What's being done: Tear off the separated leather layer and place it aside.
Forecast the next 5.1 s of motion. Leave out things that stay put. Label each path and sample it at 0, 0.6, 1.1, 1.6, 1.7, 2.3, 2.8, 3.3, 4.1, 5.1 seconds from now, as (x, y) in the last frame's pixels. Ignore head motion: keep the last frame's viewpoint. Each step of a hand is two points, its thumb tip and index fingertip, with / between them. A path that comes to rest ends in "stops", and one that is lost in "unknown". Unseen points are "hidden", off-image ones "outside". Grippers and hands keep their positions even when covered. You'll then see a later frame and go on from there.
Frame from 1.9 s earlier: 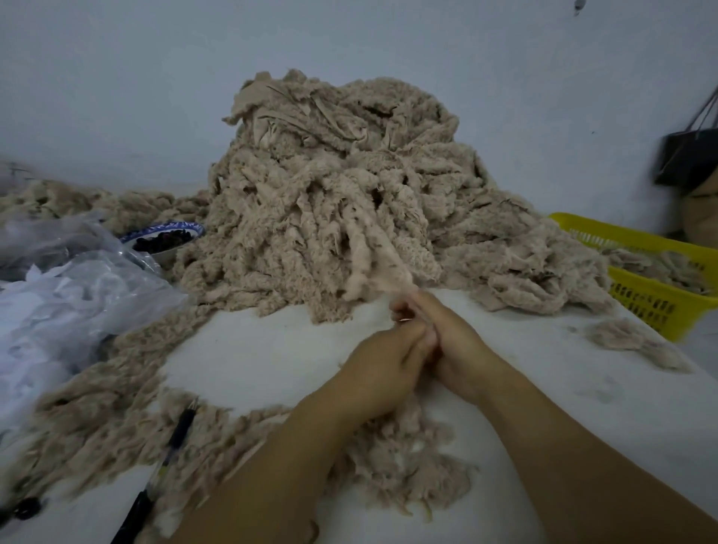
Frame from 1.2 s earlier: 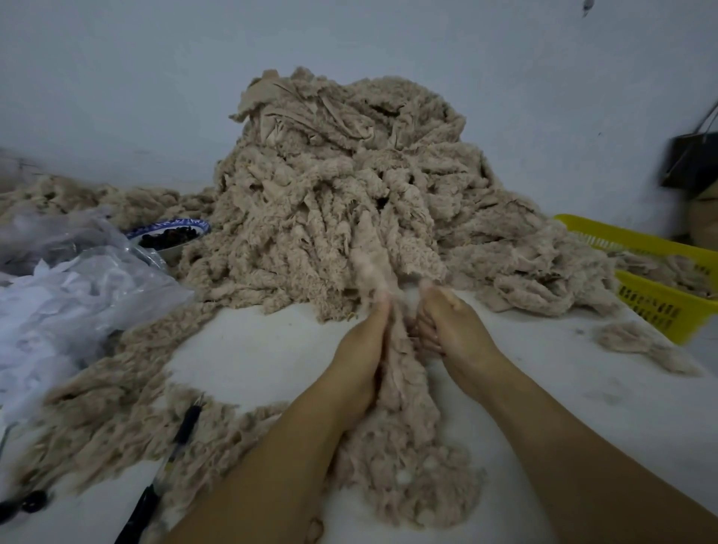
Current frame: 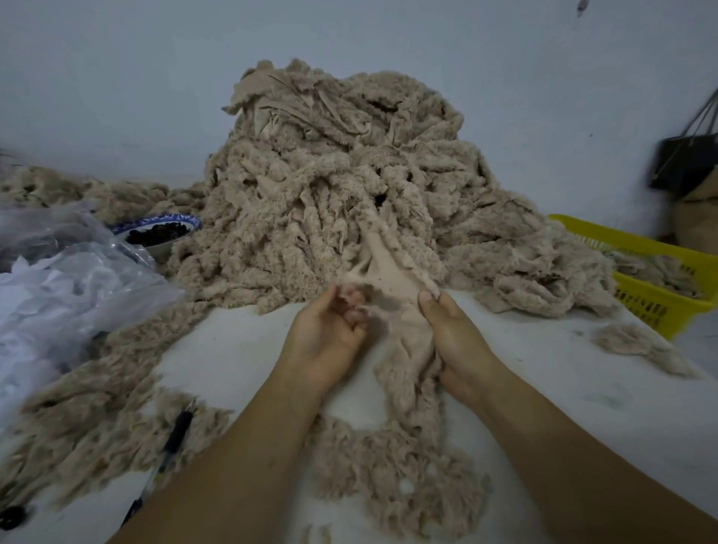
beige plush fabric piece: (411, 325) (432, 325) (423, 327) (415, 327) (430, 331) (428, 331) (365, 328) (388, 324) (397, 360) (418, 362)
left hand: (342, 285)/(346, 290) (380, 275)/(394, 291) (377, 301)/(384, 314) (361, 294)/(370, 306) (318, 286)/(316, 291) (426, 303)/(416, 317) (337, 269)/(356, 286) (407, 297)/(402, 322) (394, 284)/(403, 287) (409, 321)/(395, 331)
right hand: (419, 294)/(405, 288) (450, 279)/(441, 281) (466, 278)/(454, 282) (449, 279)/(439, 278) (462, 272)/(452, 270) (419, 280)/(407, 286) (384, 305)/(389, 332) (431, 273)/(387, 307) (402, 286)/(380, 317) (459, 263)/(429, 278)

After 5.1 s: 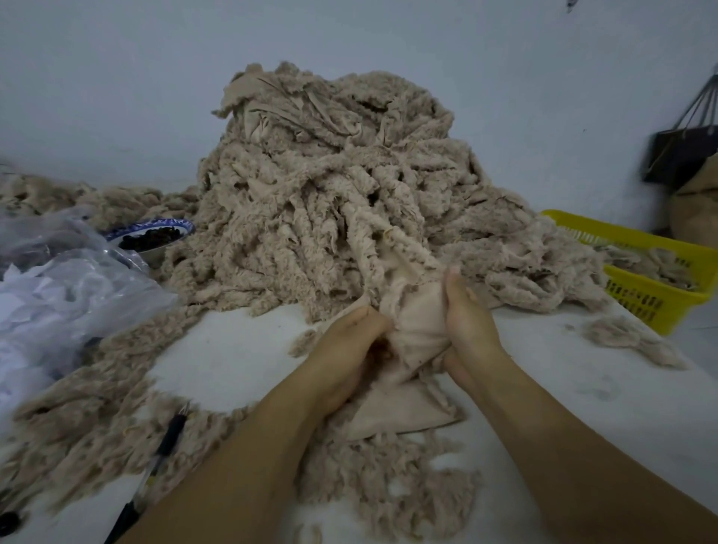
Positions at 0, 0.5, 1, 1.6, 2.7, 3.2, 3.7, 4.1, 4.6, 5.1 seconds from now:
beige plush fabric piece: (409, 359) (384, 371) (406, 361) (364, 300) (552, 249) stops
beige plush fabric piece: hidden hidden hidden hidden hidden (394, 279) (388, 306) (434, 309) (430, 322) (390, 328)
left hand: (399, 319)/(385, 329) (351, 277)/(371, 288) (420, 314)/(422, 320) (354, 278)/(363, 264) (388, 340)/(364, 353) (380, 293)/(385, 337) (392, 297)/(399, 310) (267, 282)/(297, 301) (305, 274)/(272, 265) (374, 285)/(384, 299)
right hand: (449, 261)/(420, 276) (358, 304)/(356, 329) (433, 266)/(416, 280) (449, 272)/(443, 267) (391, 306)/(382, 312) (396, 283)/(415, 313) (395, 281)/(395, 279) (479, 267)/(462, 273) (450, 265)/(428, 276) (393, 286)/(380, 303)

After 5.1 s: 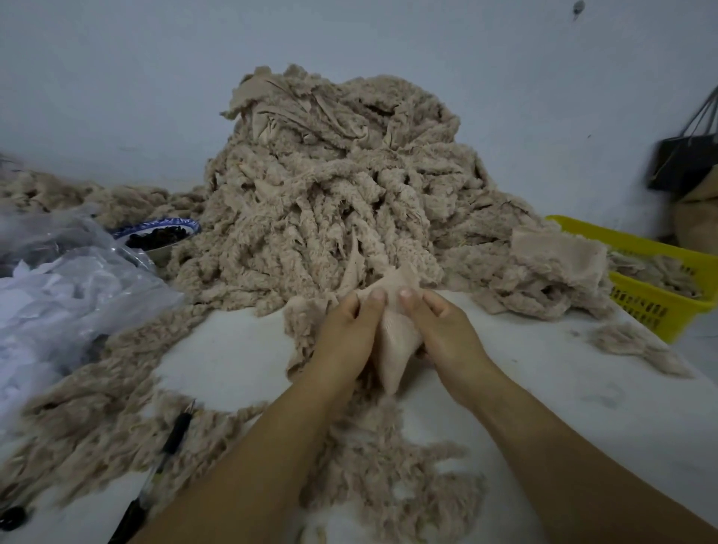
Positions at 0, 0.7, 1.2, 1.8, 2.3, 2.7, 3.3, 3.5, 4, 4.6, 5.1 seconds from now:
beige plush fabric piece: (395, 331) (325, 315) (345, 315) (346, 294) (374, 325) (415, 372) (393, 366) (407, 378) (404, 367) (394, 379) (415, 354)
left hand: (380, 288)/(389, 302) (285, 281)/(304, 279) (299, 272)/(315, 269) (300, 276)/(329, 278) (359, 271)/(381, 277) (431, 355)/(403, 376) (403, 315)/(398, 326) (435, 363)/(411, 371) (402, 296)/(418, 308) (404, 301)/(404, 311) (282, 278)/(304, 287)
right hand: (399, 289)/(386, 306) (442, 270)/(464, 313) (375, 307)/(394, 342) (336, 349)/(340, 344) (402, 310)/(394, 340) (424, 280)/(398, 306) (407, 284)/(384, 317) (414, 296)/(401, 307) (410, 276)/(383, 298) (375, 316)/(368, 318) (436, 265)/(417, 272)

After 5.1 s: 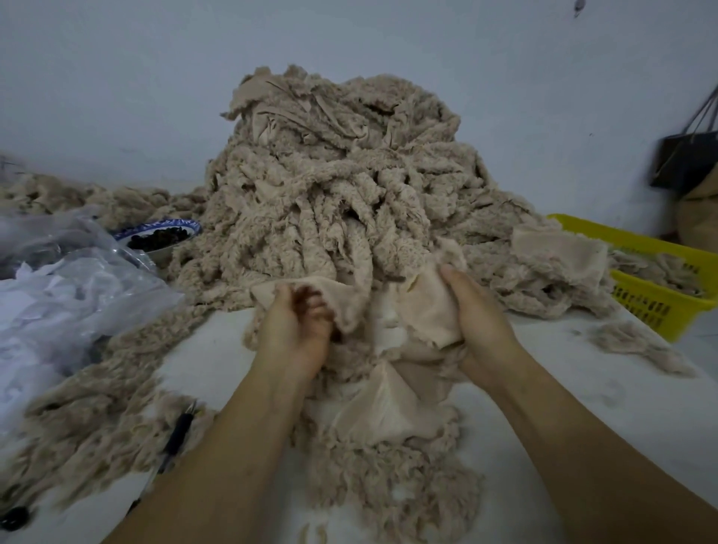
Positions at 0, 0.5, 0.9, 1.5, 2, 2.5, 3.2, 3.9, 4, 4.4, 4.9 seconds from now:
beige plush fabric piece: (415, 353) (432, 344) (387, 353) (552, 263) stops
beige plush fabric piece: hidden hidden hidden (373, 313) (423, 301) (466, 312) (372, 341) (377, 323) (361, 323) (386, 333) (510, 260)
left hand: (283, 278)/(305, 287) (433, 351)/(432, 361) (369, 274)/(387, 275) (364, 319)/(357, 317) (385, 331)/(393, 313) (285, 302)/(298, 286) (362, 277)/(373, 274) (364, 291)/(371, 302) (362, 284)/(382, 290) (388, 287)/(409, 297) (349, 310)/(339, 295)
right hand: (435, 264)/(417, 271) (468, 268)/(449, 267) (384, 294)/(374, 310) (399, 305)/(393, 316) (448, 288)/(433, 285) (493, 262)/(462, 268) (383, 307)/(367, 327) (439, 292)/(446, 292) (433, 297)/(445, 300) (380, 327)/(369, 327) (407, 298)/(398, 318)

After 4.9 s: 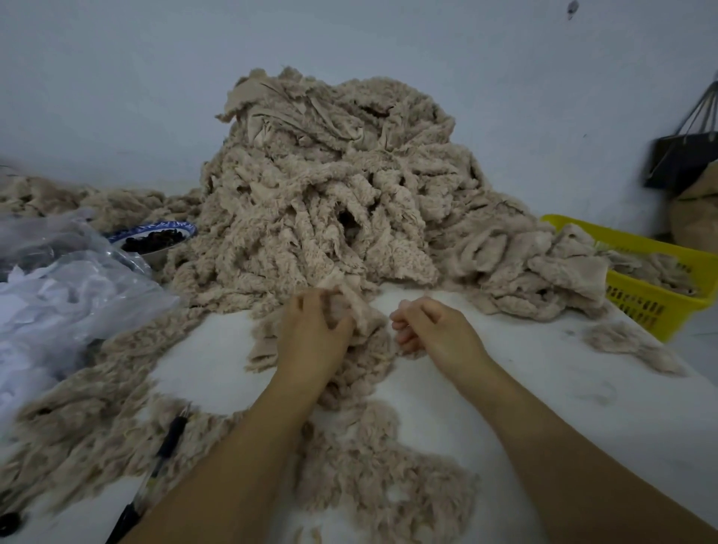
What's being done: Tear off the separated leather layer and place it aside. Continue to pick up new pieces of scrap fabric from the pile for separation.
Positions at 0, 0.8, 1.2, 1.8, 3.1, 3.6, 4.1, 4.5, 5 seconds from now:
beige plush fabric piece: (357, 325) (392, 314) (359, 294) (346, 287) (403, 313) (386, 311) (329, 310) (368, 295) (362, 318)
left hand: (345, 312)/(334, 297) (398, 286)/(409, 313) (320, 276)/(334, 265) (321, 273)/(347, 263) (383, 310)/(403, 285) (363, 282)/(382, 295) (307, 273)/(334, 265) (314, 262)/(372, 283) (325, 279)/(344, 275)
right hand: (402, 300)/(393, 320) (394, 314)/(372, 286) (416, 306)/(410, 322) (372, 321)/(365, 298) (413, 282)/(398, 293) (432, 275)/(402, 338) (341, 356)/(350, 334) (408, 286)/(396, 295) (428, 298)/(437, 315)

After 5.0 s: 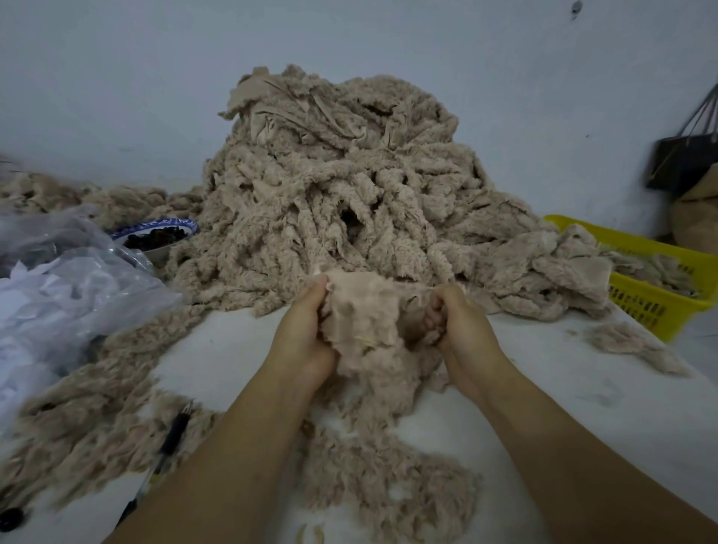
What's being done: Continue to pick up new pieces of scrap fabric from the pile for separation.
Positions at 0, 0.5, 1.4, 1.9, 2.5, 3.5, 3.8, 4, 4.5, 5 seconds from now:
beige plush fabric piece: (365, 316) (351, 309) (361, 309) (369, 323) (344, 291) (389, 317) (391, 314) (410, 305) (472, 292) (516, 272)
left hand: (328, 277)/(347, 273) (322, 278)/(323, 272) (308, 277)/(332, 271) (348, 277)/(368, 286) (325, 267)/(343, 263) (375, 300)/(400, 281) (376, 297)/(394, 285) (380, 284)/(389, 298) (407, 349)/(412, 339) (360, 305)/(366, 316)
right hand: (431, 297)/(440, 313) (395, 291)/(402, 289) (405, 295)/(407, 315) (395, 303)/(392, 326) (421, 276)/(386, 302) (390, 328)/(391, 289) (428, 305)/(409, 285) (444, 277)/(416, 270) (477, 289)/(463, 286) (506, 289)/(497, 281)

